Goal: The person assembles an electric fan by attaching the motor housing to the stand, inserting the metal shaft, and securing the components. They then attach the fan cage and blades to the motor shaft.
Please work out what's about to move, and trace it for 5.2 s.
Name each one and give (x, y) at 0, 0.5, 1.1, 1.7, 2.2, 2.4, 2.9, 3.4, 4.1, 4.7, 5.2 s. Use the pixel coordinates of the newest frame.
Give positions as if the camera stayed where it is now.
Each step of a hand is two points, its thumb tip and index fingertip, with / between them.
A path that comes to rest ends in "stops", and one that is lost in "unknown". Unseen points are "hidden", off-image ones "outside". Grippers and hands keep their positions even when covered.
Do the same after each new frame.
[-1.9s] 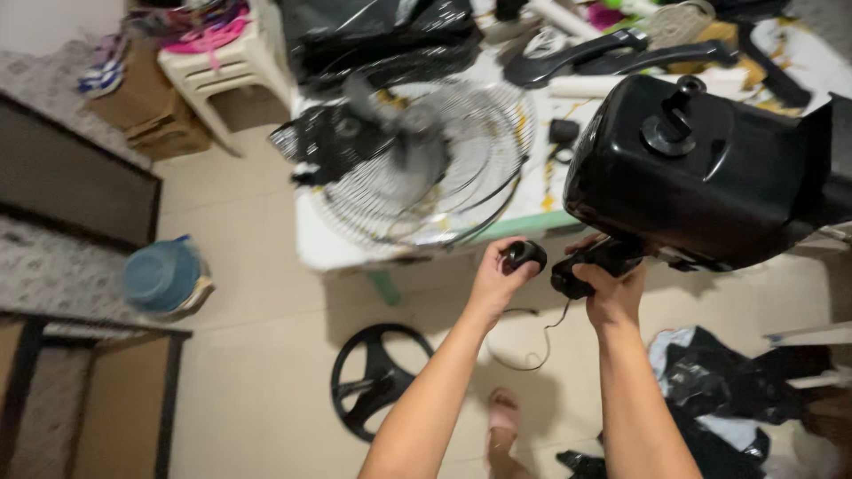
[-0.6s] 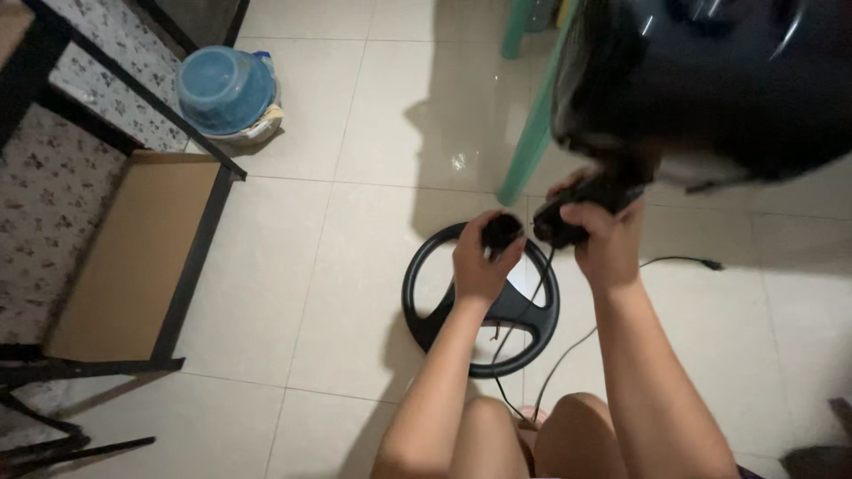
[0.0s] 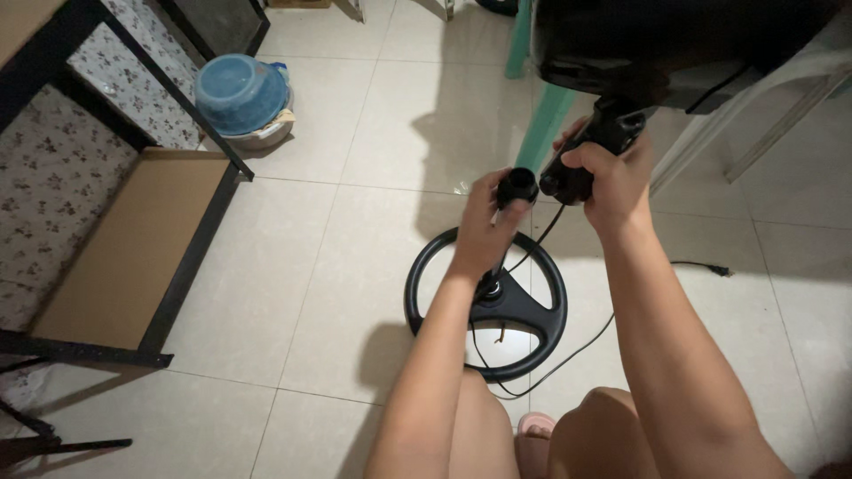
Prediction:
black fan motor housing: (659, 53) (680, 52) (663, 58) (651, 51) (651, 49) (649, 52) (661, 40) (662, 37) (674, 65) (670, 83) (710, 75)
left hand: (524, 202)/(506, 169) (499, 192)/(505, 168) (563, 213)/(502, 170) (534, 192)/(500, 170) (559, 205)/(504, 176) (553, 181)/(519, 170) (545, 202)/(509, 168) (543, 197)/(541, 173) (540, 192)/(538, 171) (531, 207)/(531, 185) (535, 179)/(522, 170)
right hand: (573, 157)/(580, 135) (583, 153)/(595, 128) (573, 161)/(584, 135) (572, 159)/(582, 132) (572, 154)/(583, 124) (573, 156)/(588, 119) (581, 142)/(580, 121) (584, 154)/(589, 130) (592, 199)/(593, 172) (589, 208)/(595, 177) (597, 196)/(612, 166)

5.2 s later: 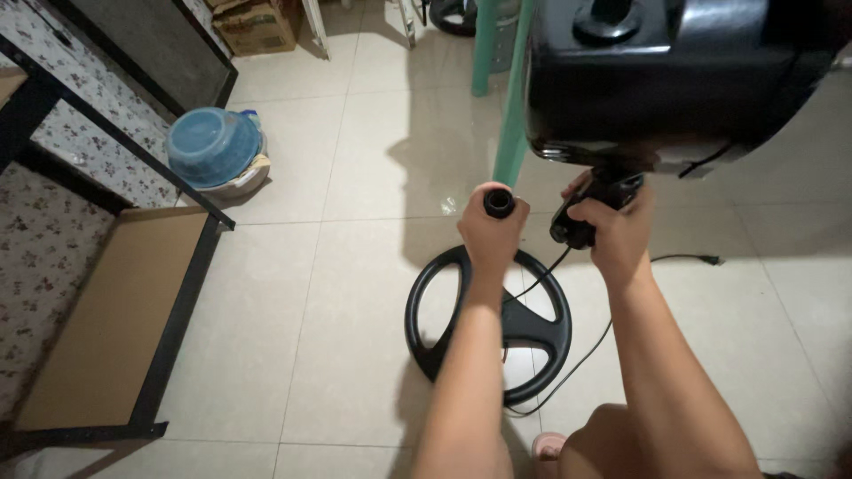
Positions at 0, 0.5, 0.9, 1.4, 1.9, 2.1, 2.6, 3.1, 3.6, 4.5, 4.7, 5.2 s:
black fan motor housing: (655, 93) (660, 83) (669, 73) (689, 69) (706, 71) (710, 74) (690, 63) (533, 71) (526, 77) (548, 61) (520, 59) (505, 66)
black plastic collar nut: (498, 204) (490, 215) (502, 209) (505, 208) (515, 214) (519, 219) (513, 212) (508, 216) (509, 217) (505, 210) (507, 211) (513, 213)
left hand: (515, 201)/(502, 194) (513, 210)/(484, 190) (527, 228)/(523, 213) (526, 253)/(481, 209) (520, 217)/(520, 195) (528, 220)/(532, 198) (515, 218)/(519, 201) (485, 214)/(488, 187) (485, 209)/(490, 182) (484, 218)/(483, 180) (484, 223)/(480, 182) (506, 201)/(496, 172)
right hand: (574, 210)/(584, 181) (576, 203)/(583, 172) (580, 191)/(588, 167) (599, 180)/(601, 152) (614, 166)/(598, 150) (625, 167)/(610, 154) (595, 156)/(588, 140) (505, 157)/(524, 132) (503, 162)/(522, 133) (510, 154)/(530, 126) (504, 155)/(529, 129) (501, 162)/(526, 131)

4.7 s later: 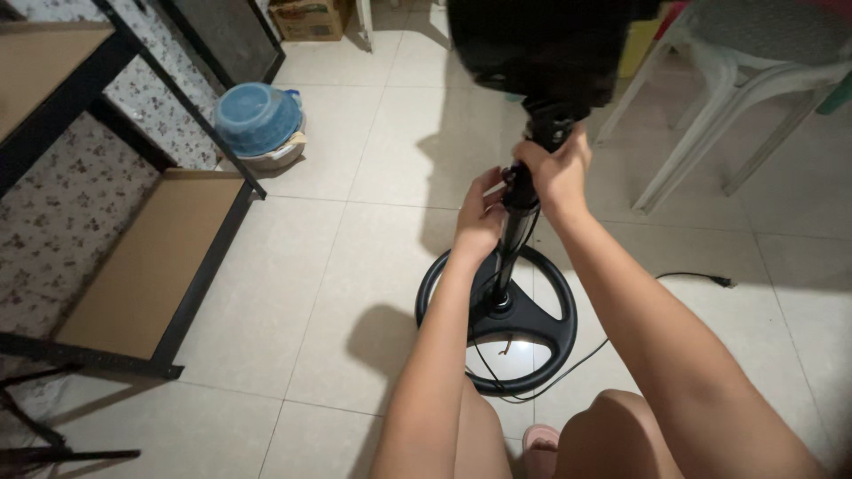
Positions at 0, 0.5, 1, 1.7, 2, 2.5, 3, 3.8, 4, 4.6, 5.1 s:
black fan motor housing: (543, 53) (529, 58) (525, 57) (552, 44) (537, 53) (545, 62) (491, 53) (654, 60) (685, 63) (657, 68) (604, 93)
black plastic collar nut: (519, 201) (524, 201) (525, 202) (534, 193) (529, 196) (525, 203) (516, 205) (521, 183) (518, 187) (511, 187) (489, 192)
black fan stand with round base: (499, 302) (497, 298) (502, 291) (506, 296) (501, 291) (496, 297) (494, 298) (500, 290) (499, 289) (490, 280) (478, 300)
left hand: (496, 211)/(496, 171) (518, 189)/(511, 161) (513, 182)/(506, 162) (526, 162)/(517, 142) (519, 181)/(511, 160) (516, 181)/(510, 160) (508, 185)/(502, 167) (541, 173)/(531, 147) (545, 186)/(534, 156) (526, 209)/(503, 175) (501, 217)/(494, 158)
right hand: (520, 144)/(546, 121) (516, 150)/(542, 122) (516, 153)/(532, 141) (526, 127)/(538, 115) (522, 144)/(536, 130) (521, 150)/(528, 141) (504, 151)/(519, 134) (561, 139)/(576, 129) (570, 144)/(583, 135) (554, 164)/(569, 153) (527, 194)/(534, 188)

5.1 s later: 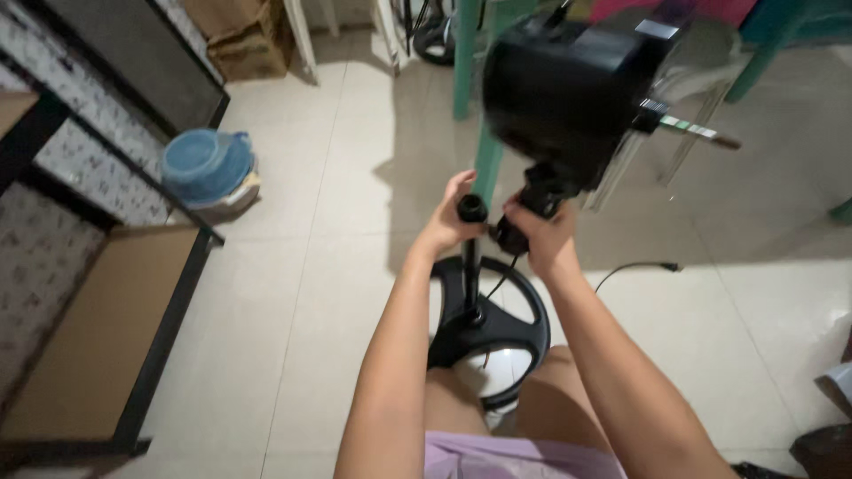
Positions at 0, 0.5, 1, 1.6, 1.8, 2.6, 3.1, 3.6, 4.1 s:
black fan motor housing: (570, 109) (565, 132) (559, 129) (566, 149) (578, 148) (629, 172) (595, 167) (603, 166) (582, 167)
black plastic collar nut: (471, 209) (472, 247) (465, 232) (469, 244) (467, 240) (457, 223) (469, 225) (484, 236) (473, 233)
black fan stand with round base: (474, 317) (449, 330) (459, 311) stops
left hand: (485, 231)/(472, 176) (489, 242)/(465, 235) (486, 250)/(485, 237) (469, 267)/(489, 244) (493, 246)/(488, 239) (481, 214)/(467, 215) (471, 252)/(493, 233) (496, 253)/(470, 216) (485, 255)/(475, 219)
right hand: (509, 209)/(515, 203) (516, 228)/(520, 219) (512, 233)/(516, 223) (534, 256)/(536, 243) (538, 253)/(544, 240) (571, 262)/(573, 250) (550, 273)/(551, 259) (553, 264)/(555, 249) (541, 273)/(543, 255)

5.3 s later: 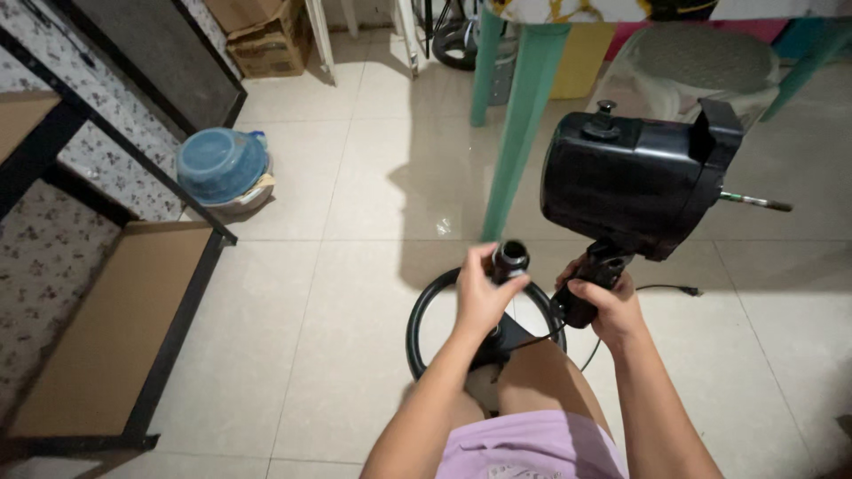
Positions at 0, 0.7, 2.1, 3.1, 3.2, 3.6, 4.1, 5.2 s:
black fan motor housing: (628, 184) (649, 195) (671, 176) (742, 73) (755, 57) (756, 40) (693, 86) (559, 137)
black plastic collar nut: (510, 261) (501, 235) (465, 237) (559, 118) (575, 29) outside hidden hidden
black fan stand with round base: (490, 335) (490, 335) (490, 335) (490, 335) (490, 335) (490, 335) (490, 335) (487, 362)
left hand: (525, 280)/(493, 248) (503, 262)/(483, 216) (441, 235)/(474, 231) (577, 134)/(542, 91) (592, 47)/(569, 2) outside (592, 205)/(583, 177) (494, 252)/(491, 229)
right hand: (573, 287)/(575, 270) (583, 286)/(585, 273) (591, 274)/(592, 255) (635, 190)/(634, 173) (639, 181)/(640, 165) (645, 166)/(645, 147) (627, 157)/(616, 149) (518, 225)/(522, 213)

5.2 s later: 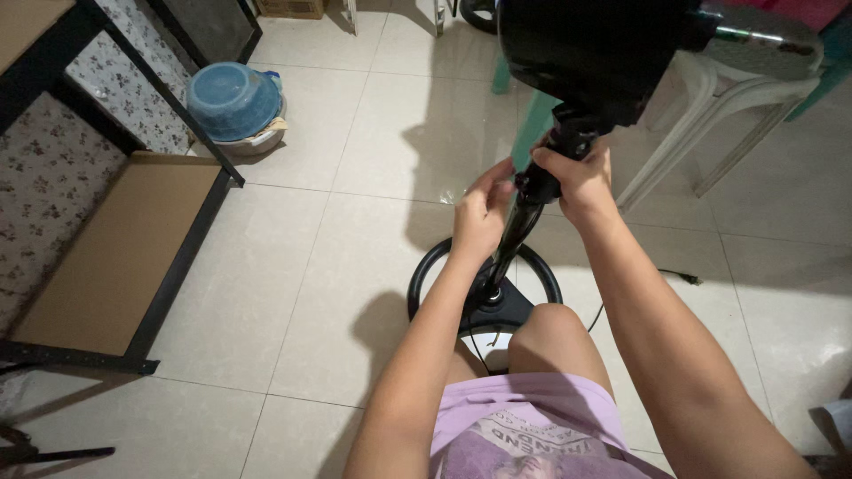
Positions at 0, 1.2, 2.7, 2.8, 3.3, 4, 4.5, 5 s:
black fan motor housing: (592, 61) (665, 70) (649, 85) (647, 85) (648, 92) (654, 92) (658, 88) (644, 89)
black fan stand with round base: (490, 293) (489, 288) (490, 272) (488, 270) (487, 267) (489, 277) (495, 283) (479, 277)
left hand: (510, 181)/(509, 160) (517, 201)/(520, 184) (507, 185)/(512, 177) (503, 186)/(510, 181) (503, 143)/(507, 123) (519, 178)/(515, 169) (520, 195)/(525, 190) (494, 191)/(494, 186)
right hand: (537, 155)/(543, 143) (578, 173)/(585, 163) (562, 194)/(567, 183) (565, 194)/(568, 185) (566, 194)/(570, 181) (570, 199)/(573, 188) stops

